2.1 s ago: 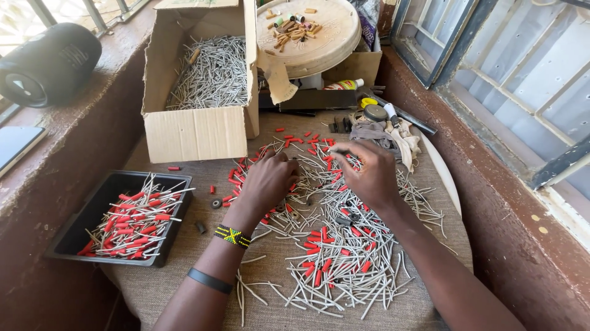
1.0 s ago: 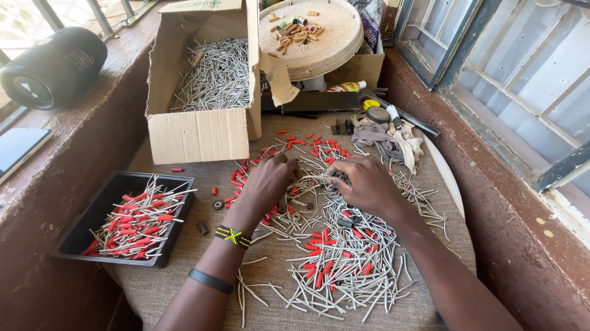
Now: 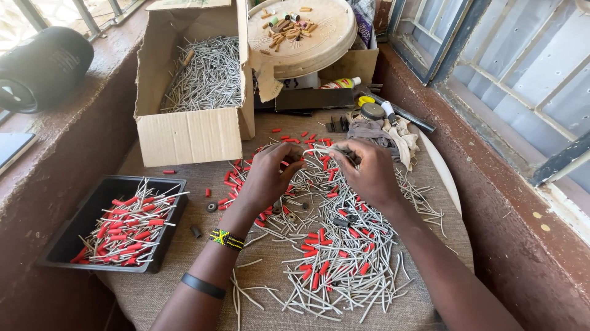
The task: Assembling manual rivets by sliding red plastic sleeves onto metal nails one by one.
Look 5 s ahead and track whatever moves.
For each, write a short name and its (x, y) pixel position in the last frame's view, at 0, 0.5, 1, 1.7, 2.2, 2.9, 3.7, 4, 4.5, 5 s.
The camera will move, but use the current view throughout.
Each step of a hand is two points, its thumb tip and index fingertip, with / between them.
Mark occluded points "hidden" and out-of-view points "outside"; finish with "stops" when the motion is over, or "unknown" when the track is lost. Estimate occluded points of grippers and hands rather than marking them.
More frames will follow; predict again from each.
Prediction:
red plastic sleeve: (286, 164) (275, 164) (287, 161) (306, 155) (315, 158) (320, 164) (309, 152) (312, 154) (311, 152) (322, 160)
grey metal nail: (315, 151) (316, 154) (316, 158) (317, 153) (321, 157) (327, 163) (318, 152) (319, 156) (319, 156) (328, 158)
curved grey metal nail: hidden hidden (309, 144) (310, 144) (309, 143) (330, 137) (345, 132) (339, 141) (339, 141) (344, 139)
left hand: (305, 163)/(303, 155) (291, 156)/(292, 152) (315, 165)/(306, 157) (305, 151)/(308, 148) (314, 160)/(315, 154) (318, 165)/(321, 162) (306, 156)/(309, 150) (311, 157)/(314, 150) (309, 154)/(312, 148) (324, 163)/(327, 159)
right hand: (336, 151)/(335, 149) (333, 155)/(331, 150) (330, 152)/(327, 148) (333, 149)/(327, 146) (329, 156)/(326, 152) (327, 152)/(328, 153) (339, 143)/(333, 148) (333, 146)/(329, 151) (340, 148)/(335, 148) (331, 143)/(327, 139)

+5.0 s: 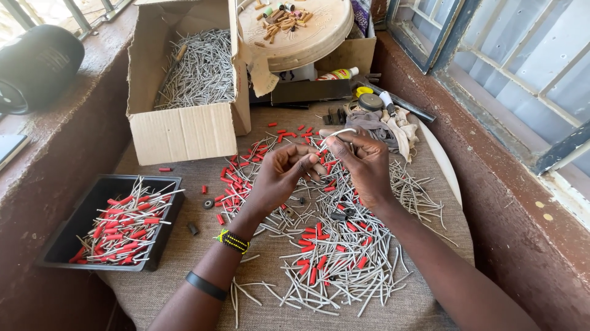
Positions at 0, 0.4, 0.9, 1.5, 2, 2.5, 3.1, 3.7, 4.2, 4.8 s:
red plastic sleeve: (318, 154) (319, 157) (319, 157) (317, 158) (313, 154) (297, 141) (292, 142) (296, 142) (290, 139) (284, 136)
grey metal nail: (324, 153) (324, 154) (324, 151) (322, 153) (310, 143) (297, 133) (294, 147) (303, 147) (299, 145) (294, 143)
curved grey metal nail: (338, 132) (336, 131) (341, 130) (341, 137) (327, 142) (338, 137) hidden hidden hidden hidden
left hand: (319, 157)/(323, 154) (319, 159)/(327, 153) (318, 158)/(327, 153) (314, 158)/(324, 160) (314, 154)/(317, 150) (294, 139)/(306, 140) (290, 139)/(294, 138) (293, 141)/(289, 136) (290, 139)/(285, 138) (289, 139)/(284, 135)
right hand: (325, 136)/(321, 133) (331, 137)/(330, 133) (344, 131)/(337, 129) (331, 137)/(332, 131) (320, 148)/(319, 142) (329, 145)/(327, 135) (320, 160)/(311, 150) (314, 160)/(309, 144) (319, 145)/(307, 135) (312, 199)/(309, 196)

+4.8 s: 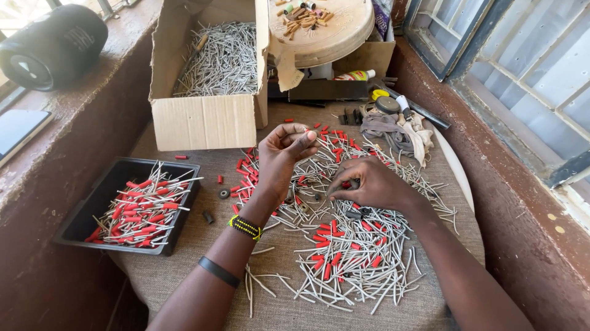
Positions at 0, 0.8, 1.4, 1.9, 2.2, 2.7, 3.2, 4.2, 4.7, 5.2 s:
red plastic sleeve: (308, 131) (308, 130) (328, 143) (333, 139) (333, 139) (340, 140) (292, 134) hidden hidden hidden
grey metal nail: (318, 140) (319, 138) (338, 149) (342, 143) (343, 139) (346, 140) (306, 141) hidden hidden hidden
grey metal nail: hidden hidden (341, 144) (347, 140) (346, 138) (348, 140) (308, 142) hidden hidden hidden
left hand: (314, 135)/(308, 131) (313, 132)/(310, 129) (326, 139)/(325, 136) (332, 141)/(329, 135) (331, 141)/(329, 135) (339, 140)/(334, 138) (290, 130)/(278, 121) (188, 185)/(191, 195) (287, 176)/(298, 170) (298, 171)/(300, 170)
right hand: (331, 197)/(329, 193) (321, 192)/(318, 187) (347, 144)/(347, 137) (353, 139)/(353, 137) (353, 138)/(353, 136) (348, 143)/(349, 140) (359, 138)/(357, 130) (331, 161)/(328, 159) (328, 198)/(325, 197) (326, 191)/(326, 179)

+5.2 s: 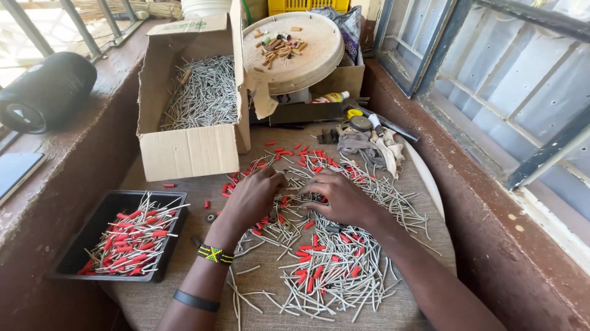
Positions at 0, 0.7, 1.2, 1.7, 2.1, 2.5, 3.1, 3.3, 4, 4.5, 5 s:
left hand: (278, 191)/(281, 189) (282, 187)/(281, 188) (278, 190)/(277, 187) (281, 190)/(279, 186) (282, 187)/(280, 188) (277, 184)/(280, 184) (284, 186)/(280, 183) (275, 189)/(275, 187) (274, 191)/(275, 191) (284, 202)/(282, 199) (288, 183)/(292, 181)
right hand: (305, 207)/(304, 196) (310, 208)/(309, 199) (301, 207)/(296, 202) (305, 205)/(304, 201) (305, 208)/(305, 204) (301, 208)/(299, 203) (304, 203)/(302, 195) (305, 204)/(302, 197) (305, 212)/(302, 205) (300, 200)/(294, 192) (309, 183)/(303, 175)

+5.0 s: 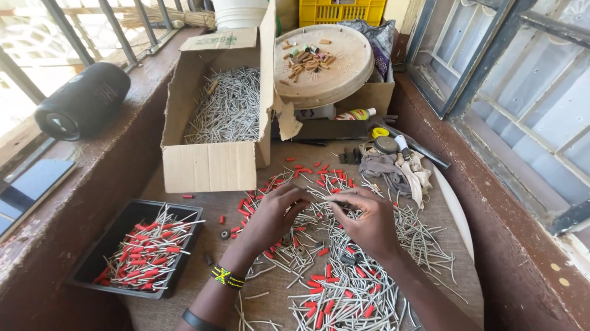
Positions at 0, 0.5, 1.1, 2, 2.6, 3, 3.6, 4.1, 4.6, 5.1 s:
red plastic sleeve: hidden (310, 200) (317, 204) (312, 195) (314, 194) (310, 189) (305, 186) (308, 189) (319, 196) (321, 197)
grey metal nail: (320, 201) (323, 200) (324, 202) (327, 195) (324, 193) (318, 186) (314, 183) (317, 188) (327, 196) (328, 197)
curved grey metal nail: hidden hidden hidden hidden hidden hidden (351, 184) (352, 188) (332, 194) (331, 195)
left hand: (309, 204)/(313, 202) (312, 204)/(311, 188) (317, 206)/(317, 199) (310, 197)/(312, 194) (317, 199)/(313, 192) (314, 193)/(311, 184) (304, 189)/(305, 181) (309, 192)/(310, 184) (319, 197)/(322, 191) (321, 199)/(321, 194)
right hand: (331, 206)/(326, 197) (338, 202)/(333, 197) (334, 200)/(330, 197) (344, 197)/(338, 197) (344, 200)/(330, 198) (330, 202)/(329, 191) (349, 198)/(341, 178) (349, 191)/(346, 189) (335, 197)/(337, 192) (338, 197)/(335, 192)

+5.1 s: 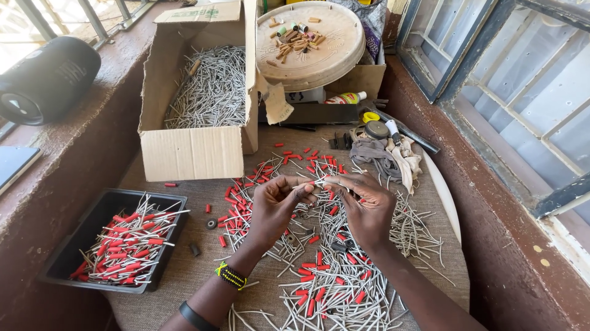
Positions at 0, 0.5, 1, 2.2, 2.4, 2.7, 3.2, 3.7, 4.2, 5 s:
red plastic sleeve: (312, 184) (310, 182) (307, 188) (304, 190) (304, 190) (283, 171) (124, 222) hidden hidden hidden
grey metal nail: (319, 184) (317, 182) (316, 187) (312, 189) (311, 193) (293, 165) hidden hidden hidden hidden
curved grey metal nail: (323, 182) (320, 181) (319, 187) (314, 189) (313, 193) (297, 164) hidden hidden hidden hidden
left hand: (312, 186)/(312, 181) (310, 187)/(309, 181) (307, 192)/(309, 189) (307, 192)/(307, 188) (309, 190)/(311, 191) (278, 178)/(285, 165) (107, 238)/(117, 226) (280, 217)/(298, 205) (291, 203)/(294, 195) (264, 185)/(288, 178)
right hand: (330, 184)/(326, 179) (324, 189)/(317, 191) (322, 189)/(314, 194) (317, 194)/(314, 208) (314, 196)/(310, 204) (325, 193)/(322, 190) (321, 193)/(321, 209) (307, 231)/(314, 190) (327, 211)/(320, 204) (337, 189)/(323, 174)

